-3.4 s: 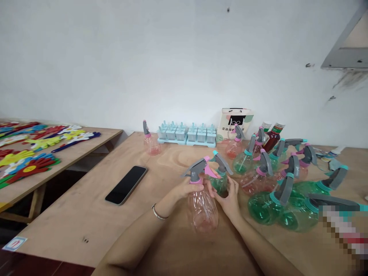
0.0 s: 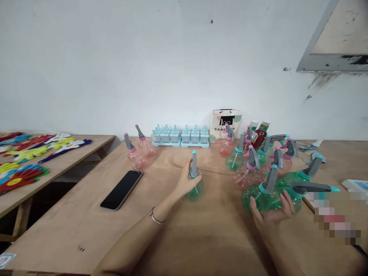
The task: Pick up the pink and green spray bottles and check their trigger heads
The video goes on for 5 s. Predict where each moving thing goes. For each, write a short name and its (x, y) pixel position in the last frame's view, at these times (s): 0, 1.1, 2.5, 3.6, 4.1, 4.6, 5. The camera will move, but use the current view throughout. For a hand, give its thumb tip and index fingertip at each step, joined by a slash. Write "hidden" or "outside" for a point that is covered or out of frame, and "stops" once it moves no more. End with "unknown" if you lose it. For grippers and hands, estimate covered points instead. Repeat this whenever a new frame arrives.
green spray bottle: (194, 181) (187, 193) (192, 187) (168, 150) (167, 141) stops
green spray bottle: (259, 197) (220, 175) (219, 176) (215, 176) (213, 178) (211, 174) (199, 181)
left hand: (202, 175)/(197, 158) (200, 174)/(206, 171) (196, 166)/(196, 164) (172, 154)/(161, 148) (170, 143)/(158, 143) (220, 183)/(208, 153) (208, 177)/(205, 159)
right hand: (249, 196)/(282, 196) (216, 183)/(225, 169) (215, 184)/(223, 169) (212, 186)/(220, 169) (212, 188)/(218, 170) (208, 195)/(215, 172) (231, 180)/(252, 170)

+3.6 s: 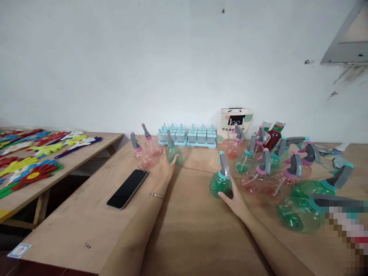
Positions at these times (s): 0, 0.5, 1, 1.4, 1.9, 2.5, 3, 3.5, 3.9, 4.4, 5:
green spray bottle: (173, 150) (172, 141) stops
green spray bottle: (221, 180) (220, 181) (218, 179) (205, 186) (201, 192) (197, 200) (196, 190) (194, 191) (192, 192) (174, 163) (164, 152)
pink spray bottle: (258, 179) (258, 179) (258, 179) (257, 180) (243, 176) (230, 178) (230, 179) stops
left hand: (177, 154)/(166, 148) (175, 143)/(163, 143) (227, 189)/(214, 156) (214, 182)/(211, 161) (203, 172)/(211, 164) (201, 173)/(212, 170) (201, 164)/(208, 163) unknown
right hand: (218, 191)/(227, 172) (218, 193)/(224, 174) (213, 200)/(221, 176) (239, 186)/(264, 177) (234, 182)/(249, 169) (225, 188)/(233, 173) stops

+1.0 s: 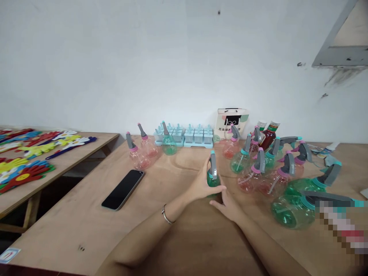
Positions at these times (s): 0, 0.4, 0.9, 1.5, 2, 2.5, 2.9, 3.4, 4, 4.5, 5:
green spray bottle: (214, 178) (200, 186) (196, 191) (189, 198) (189, 189) (187, 190) (185, 192) (169, 163) (160, 152) (155, 153) (155, 153)
pink spray bottle: (252, 178) (252, 179) (239, 175) (226, 178) (226, 178) (226, 178) (225, 179) (225, 179) (224, 179) (217, 182) (206, 185)
left hand: (223, 188)/(210, 156) (210, 181)/(207, 161) (199, 172)/(207, 163) (197, 172)/(208, 170) (197, 164)/(204, 162) unknown
right hand: (210, 200)/(217, 175) (235, 185)/(258, 176) (230, 181)/(244, 168) (221, 187)/(229, 173) (222, 188)/(229, 173) (221, 188)/(229, 173) (221, 189)/(228, 174) (221, 190)/(229, 173) (221, 189)/(230, 172) (214, 193)/(223, 174) (211, 204)/(211, 182)

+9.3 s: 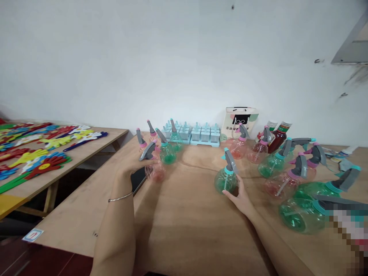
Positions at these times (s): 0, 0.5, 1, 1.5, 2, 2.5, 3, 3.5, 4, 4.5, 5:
green spray bottle: (227, 177) (226, 177) (219, 187) (211, 192) (207, 192) (203, 196) (206, 204) (204, 202) (205, 199) (170, 198) (138, 189)
pink spray bottle: (238, 144) (238, 144) (238, 144) (238, 145) (239, 148) (238, 175) (236, 186) stops
right hand: (224, 189)/(233, 174) (223, 189)/(233, 174) (221, 204)/(221, 181) (233, 155)/(246, 151) (231, 153)/(247, 149) (230, 187)/(246, 176) (231, 200)/(242, 182) stops

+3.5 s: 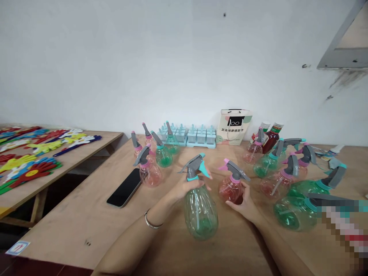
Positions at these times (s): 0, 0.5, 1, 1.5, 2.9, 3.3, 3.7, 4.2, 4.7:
green spray bottle: (200, 204) (201, 201) (166, 202) (134, 195) stops
pink spray bottle: (232, 187) (232, 187) (232, 187) (232, 187) (212, 195) (213, 198) (206, 201) (206, 211) (207, 218)
green spray bottle: (297, 212) (297, 212) (297, 212) (297, 212) (297, 212) (264, 200) (239, 192) (230, 183) (230, 184)
left hand: (207, 183)/(208, 176) (212, 186)/(211, 181) (177, 188)/(174, 172) (139, 176)/(122, 171) (218, 189)/(209, 170) (219, 198)/(215, 172) (211, 188)/(212, 179) (202, 190)/(207, 186) (204, 197)/(212, 188)

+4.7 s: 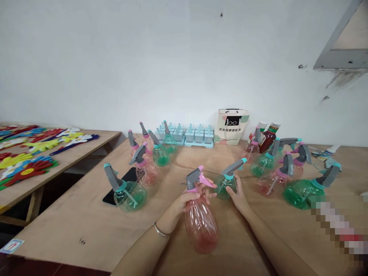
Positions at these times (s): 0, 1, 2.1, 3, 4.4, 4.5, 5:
pink spray bottle: (201, 215) (201, 215) (189, 147) (188, 142) stops
green spray bottle: (227, 183) (227, 183) (225, 185) (212, 189) (203, 207) stops
pink spray bottle: (274, 181) (274, 181) (274, 181) (274, 181) (233, 186) stops
left hand: (199, 196)/(208, 187) (201, 197)/(211, 191) (195, 152)/(182, 144) (223, 196)/(220, 164) (202, 187)/(205, 184) stops
right hand: (226, 185)/(229, 176) (226, 186)/(229, 176) (224, 188)/(226, 175) (218, 200)/(214, 179) (232, 191)/(235, 180) stops

